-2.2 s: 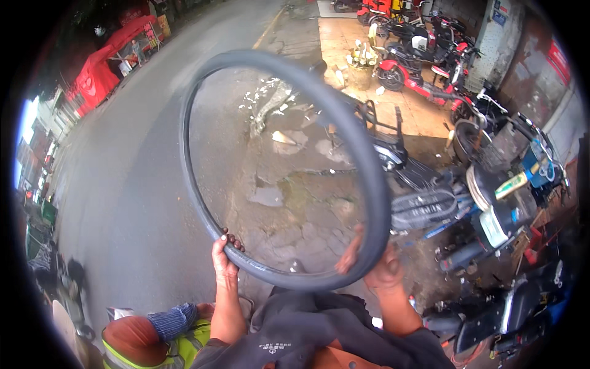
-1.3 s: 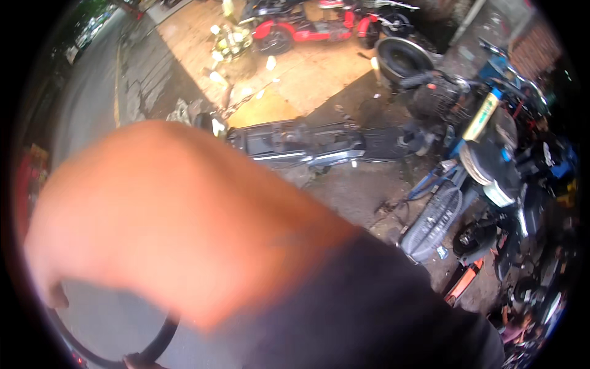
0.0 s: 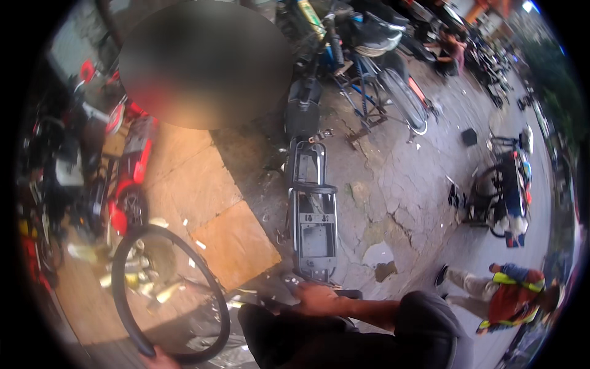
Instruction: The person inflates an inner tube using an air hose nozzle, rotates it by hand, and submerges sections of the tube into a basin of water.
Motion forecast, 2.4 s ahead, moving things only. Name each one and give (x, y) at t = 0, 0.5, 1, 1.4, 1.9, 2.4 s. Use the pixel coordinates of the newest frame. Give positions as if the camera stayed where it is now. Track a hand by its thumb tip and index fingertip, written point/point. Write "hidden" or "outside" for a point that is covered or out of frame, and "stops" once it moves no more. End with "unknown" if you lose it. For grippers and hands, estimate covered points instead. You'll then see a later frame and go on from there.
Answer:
thin black bicycle inner tube: (171, 295) (128, 185) (126, 110) (125, 75) (126, 29) (148, 9)
left hand: (152, 344)/(141, 343) (95, 220)/(87, 211) (88, 141)/(83, 135) (81, 100)/(75, 101) (97, 45)/(91, 46) (125, 16)/(119, 17)
right hand: (293, 308)/(294, 292) (309, 289)/(322, 280) (262, 238)/(274, 236) (234, 125)/(243, 128) (207, 111)/(215, 115) (221, 90)/(228, 94)

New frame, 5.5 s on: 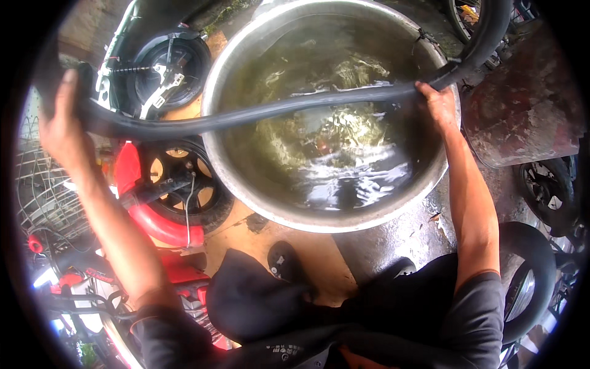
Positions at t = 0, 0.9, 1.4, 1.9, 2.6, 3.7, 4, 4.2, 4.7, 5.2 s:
thin black bicycle inner tube: (277, 60) (272, 41) (272, 47) (294, 70) (301, 114) (315, 113) (320, 113) (319, 115) (322, 114) (312, 114)
left hand: (70, 74)/(63, 74) (109, 48)/(99, 54) outside (222, 34)/(217, 8) (272, 86)/(262, 58) (216, 156)/(190, 146) (228, 157)/(207, 142) (223, 144)/(204, 134) (241, 163)/(218, 151) (217, 124)/(202, 109)
right hand: (417, 80)/(420, 81) (411, 97)/(416, 94) (361, 113)/(360, 120) (375, 128)/(376, 135) (357, 160)/(369, 159) (413, 111)/(417, 91) (411, 124)/(417, 114) (403, 139)/(407, 135) (412, 133)/(413, 112) (395, 147)/(396, 130)

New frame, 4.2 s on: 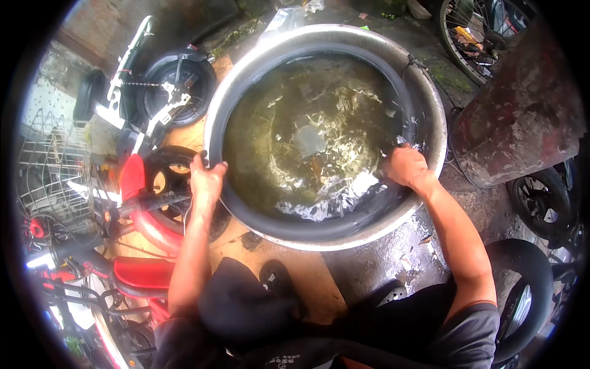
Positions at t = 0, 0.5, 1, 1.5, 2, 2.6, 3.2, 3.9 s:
thin black bicycle inner tube: (312, 141) (314, 140) (306, 140) (306, 139) (309, 137) (303, 124) (290, 123) (302, 113)
left hand: (222, 164)/(205, 153) (237, 183)/(218, 170) (218, 145)/(204, 130) (247, 190)/(237, 164) (265, 229)/(277, 211) (240, 194)/(244, 176) (286, 221)/(284, 203) (268, 210)/(268, 193)
right hand: (392, 164)/(397, 160) (401, 158)/(402, 137) (385, 172)/(387, 155) (376, 174)/(378, 167) (383, 170)/(390, 154) (338, 208)/(340, 178) (327, 212)/(324, 193) (375, 162)/(386, 132)

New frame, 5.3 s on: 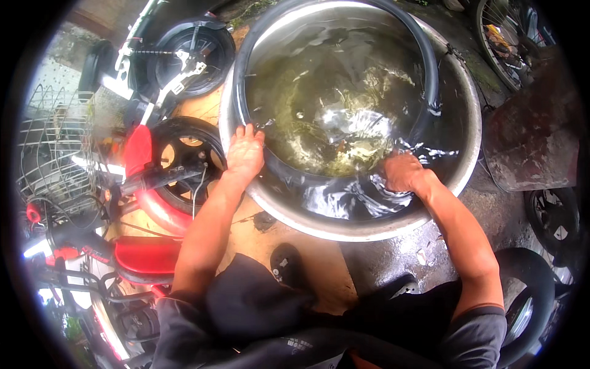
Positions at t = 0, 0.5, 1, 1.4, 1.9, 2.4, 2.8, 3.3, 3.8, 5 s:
thin black bicycle inner tube: (336, 90) (333, 98) (319, 90) (328, 85) (334, 83) (337, 82) (338, 79) (320, 78) (316, 83) (314, 93)
left hand: (253, 152)/(259, 136) (290, 187)/(287, 167) (313, 196)/(305, 173) (287, 180)/(285, 155) (277, 171)/(279, 146) (273, 165)/(274, 139) (265, 146)/(261, 121) (368, 147)/(364, 127) (365, 147)/(366, 140) (364, 166)/(361, 147)
right hand: (391, 179)/(388, 173) (365, 186)/(362, 176) (345, 158)/(340, 144) (411, 127)/(407, 112) (415, 147)/(407, 132) (399, 171)/(397, 152) (377, 175)/(375, 145) (338, 194)/(335, 176) (401, 120)/(399, 121) (393, 113)/(390, 116)

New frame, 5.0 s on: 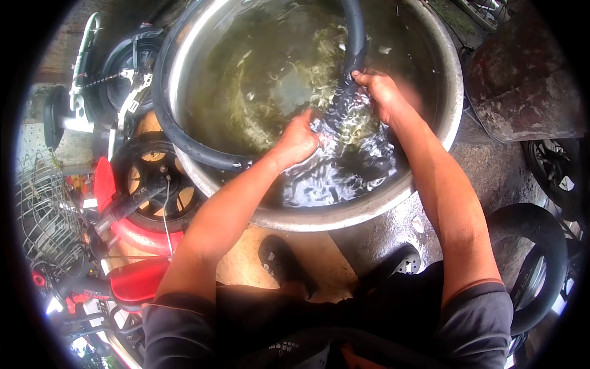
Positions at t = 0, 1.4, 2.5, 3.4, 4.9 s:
thin black bicycle inner tube: (258, 72) (257, 60) (255, 73) (254, 82) (255, 79)
left hand: (330, 139)/(324, 118) (302, 123)/(297, 108) (329, 129)/(328, 119) (323, 128)/(317, 103) (319, 128)/(327, 96)
right hand: (353, 73)/(351, 77) (326, 81)/(329, 86) (354, 113)/(345, 111) (350, 109)/(341, 107) (348, 113)/(338, 112)

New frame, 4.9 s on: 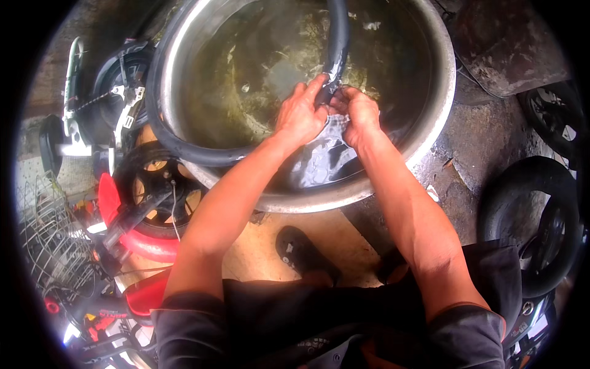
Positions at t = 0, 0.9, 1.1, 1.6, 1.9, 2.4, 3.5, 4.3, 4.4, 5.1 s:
left hand: (318, 108)/(322, 76) (315, 109)/(318, 81) (316, 109)/(317, 79) (314, 110)/(317, 80) (314, 107)/(311, 77) (315, 108)/(304, 76) stops
right hand: (345, 89)/(335, 90) (338, 79)/(331, 87) (344, 84)/(333, 86) (348, 85)/(334, 90) (349, 83)/(336, 89) (349, 84)/(336, 88) (339, 76)/(329, 84) (324, 90)/(328, 84) (323, 90)/(328, 84) (331, 93)/(326, 84)

